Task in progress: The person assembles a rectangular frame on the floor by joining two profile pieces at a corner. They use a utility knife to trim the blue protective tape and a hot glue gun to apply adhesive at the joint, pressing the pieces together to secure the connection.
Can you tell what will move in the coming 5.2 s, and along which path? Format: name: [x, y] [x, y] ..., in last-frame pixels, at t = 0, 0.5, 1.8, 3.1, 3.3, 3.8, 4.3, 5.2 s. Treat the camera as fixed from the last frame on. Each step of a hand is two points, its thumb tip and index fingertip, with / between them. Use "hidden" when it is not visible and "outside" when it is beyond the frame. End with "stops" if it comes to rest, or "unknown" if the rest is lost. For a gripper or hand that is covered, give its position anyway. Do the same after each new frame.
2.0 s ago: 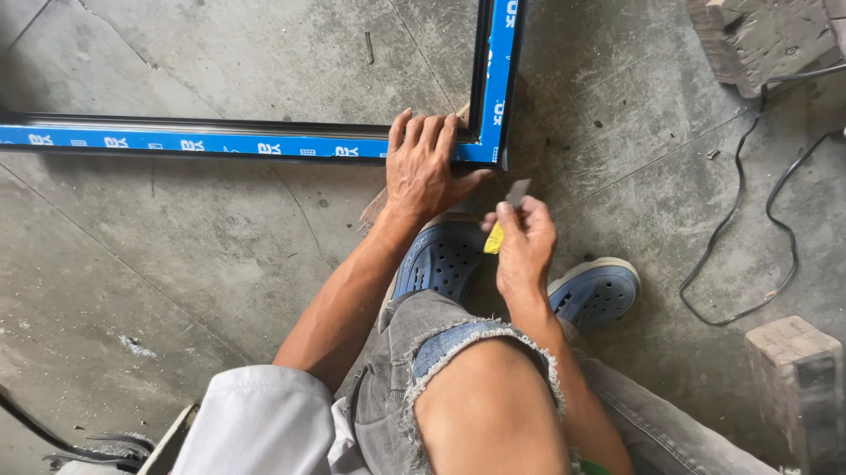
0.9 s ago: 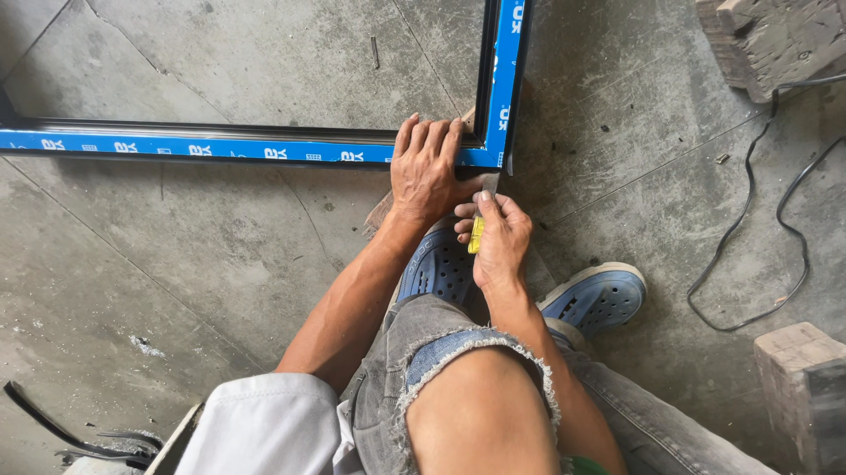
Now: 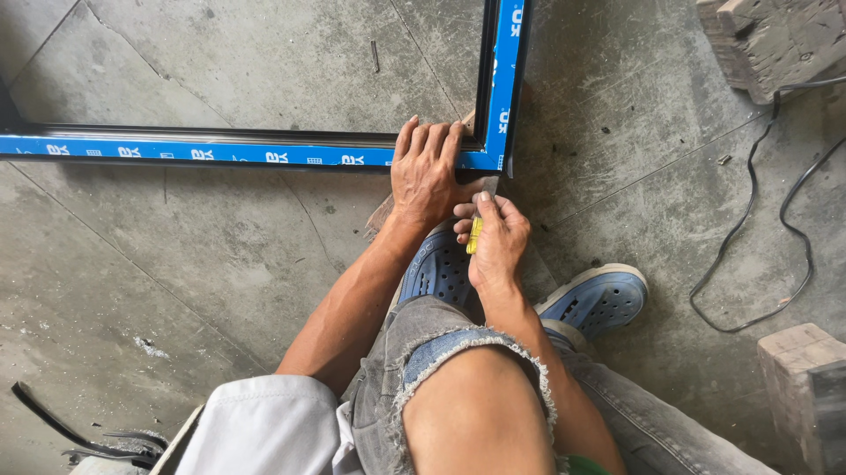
knife blade with yellow handle: [480, 219] [481, 214] [565, 200] stops
left hand: [485, 180]/[460, 122] [478, 179]/[460, 124] [467, 152]/[464, 125] [477, 154]/[466, 124] [475, 153]/[466, 125] [476, 156]/[465, 125] [477, 154]/[465, 125] [348, 133]/[272, 132]
right hand: [482, 193]/[475, 197] [483, 189]/[477, 192] [484, 167]/[479, 173] [509, 146]/[513, 155] [510, 153]/[512, 158] [507, 155]/[508, 159] [510, 151]/[511, 161] [508, 156]/[519, 159]

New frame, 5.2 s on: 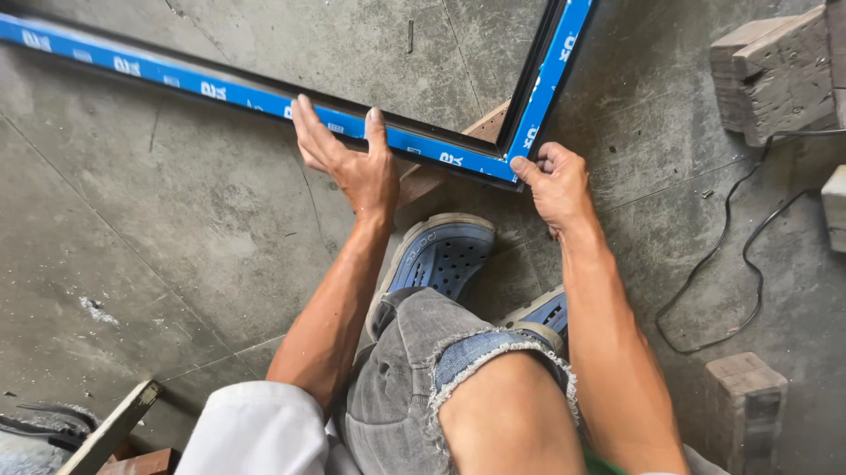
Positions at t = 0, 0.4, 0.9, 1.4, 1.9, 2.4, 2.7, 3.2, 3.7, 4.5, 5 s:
black rectangular frame with blue tape: [377, 133] [372, 118] stops
left hand: [375, 109]/[300, 92] [458, 200]/[461, 194] [494, 182]/[498, 195] [431, 155]/[438, 162] [344, 115]/[352, 120] [372, 138]/[377, 141] [498, 185]/[504, 190] [503, 185]/[506, 194] [504, 188]/[504, 196] [516, 182]/[516, 188] [515, 181]/[515, 188]
right hand: [519, 161]/[528, 165] [519, 175]/[521, 175] [507, 174]/[515, 183] [499, 179]/[511, 179] [498, 180]/[512, 174] [541, 172]/[539, 170] [518, 181]/[515, 187] [522, 180]/[517, 189] [500, 211]/[501, 210] unknown

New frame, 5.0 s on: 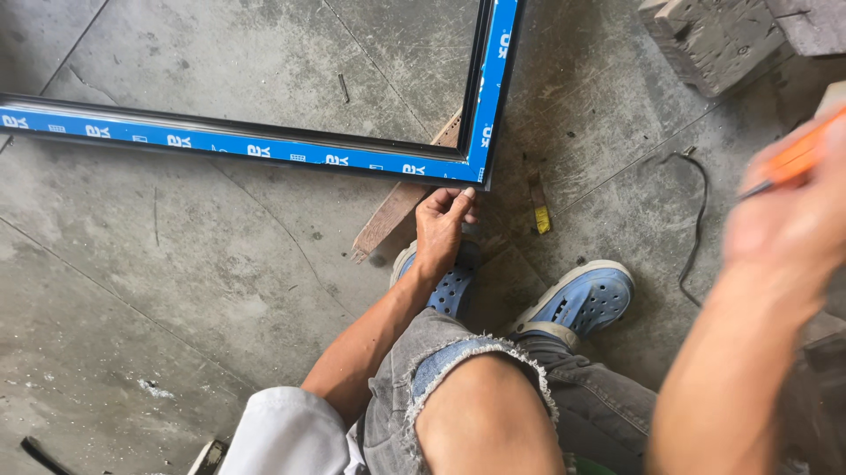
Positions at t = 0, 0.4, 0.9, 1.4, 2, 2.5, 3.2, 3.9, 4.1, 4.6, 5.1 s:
orange corded glue gun: hidden [572, 257] [546, 259] [528, 253] [526, 252] [525, 253] [525, 252] stops
left hand: [472, 189]/[475, 196] [484, 190]/[481, 201] [480, 191]/[480, 199] [475, 193]/[475, 200] [488, 191]/[484, 202] [511, 145]/[494, 160] [497, 154]/[485, 168] [501, 178]/[501, 174] [468, 210]/[459, 207] [474, 192]/[448, 184] [474, 192]/[447, 185]

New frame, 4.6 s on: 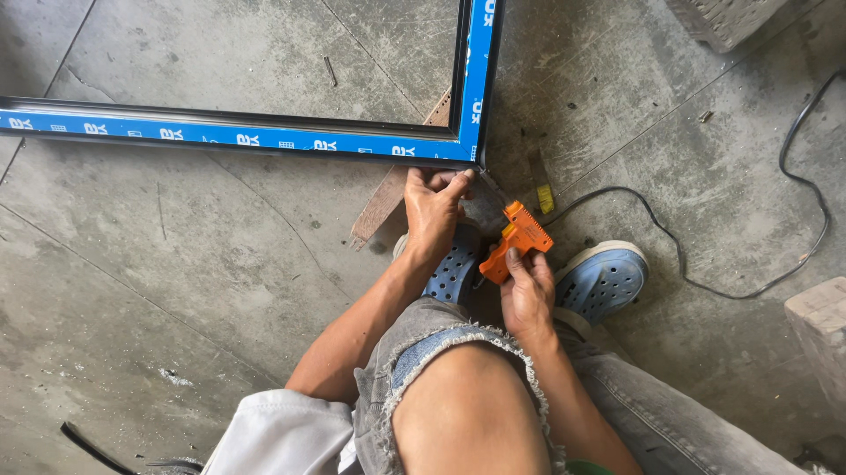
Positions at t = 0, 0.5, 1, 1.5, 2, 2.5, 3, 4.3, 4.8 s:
left hand: [469, 173]/[444, 166] [469, 173]/[443, 167] [466, 175]/[442, 171] [466, 175]/[442, 168] [467, 174]/[445, 171] [511, 143]/[509, 138] [519, 139]/[511, 136] [469, 179]/[470, 175] [469, 173]/[446, 169]

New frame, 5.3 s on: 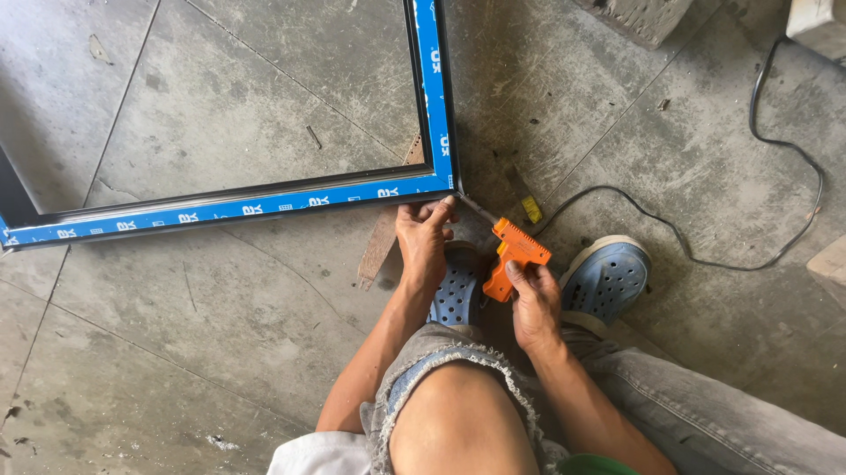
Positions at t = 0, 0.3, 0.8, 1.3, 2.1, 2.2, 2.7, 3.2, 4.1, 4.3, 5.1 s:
orange corded glue gun: [518, 247] [518, 247] [520, 247] [521, 246] [522, 247] [528, 251] [553, 157] stops
right hand: [502, 255]/[513, 250] [503, 259]/[514, 253] [510, 258]/[517, 252] [513, 258]/[519, 251] [517, 261]/[524, 252] [525, 265]/[533, 255] [512, 176]/[533, 166] [467, 182]/[467, 184] stops

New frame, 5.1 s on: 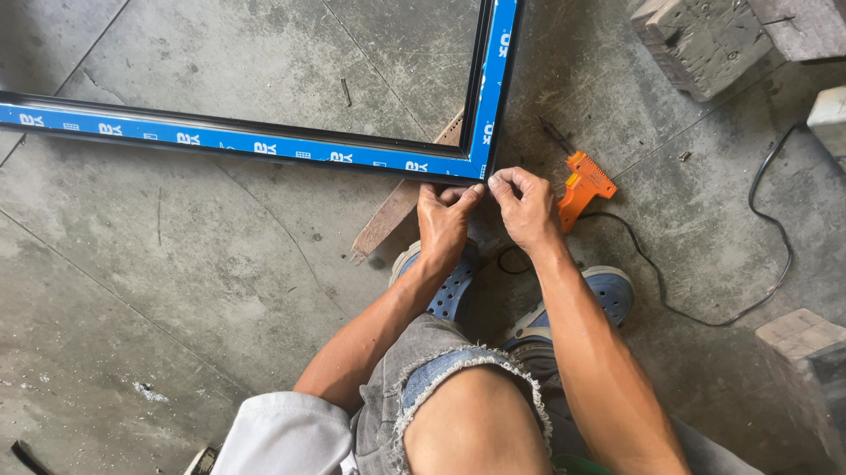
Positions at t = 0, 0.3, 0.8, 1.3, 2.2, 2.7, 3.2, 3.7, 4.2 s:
orange corded glue gun: [587, 179] [587, 179] [587, 179] [587, 179] [587, 179] [587, 180] [598, 200] [550, 262] [541, 256]
left hand: [482, 188]/[454, 178] [482, 187]/[454, 179] [488, 186]/[459, 181] [471, 190]/[473, 193] [491, 190]/[490, 198] stops
right hand: [493, 178]/[490, 184] [496, 178]/[491, 181] [495, 178]/[492, 181] [484, 185]/[486, 189] [549, 207]/[557, 202] [561, 191]/[619, 193] [573, 207]/[605, 202] [540, 272]/[564, 265] [526, 267]/[554, 262]

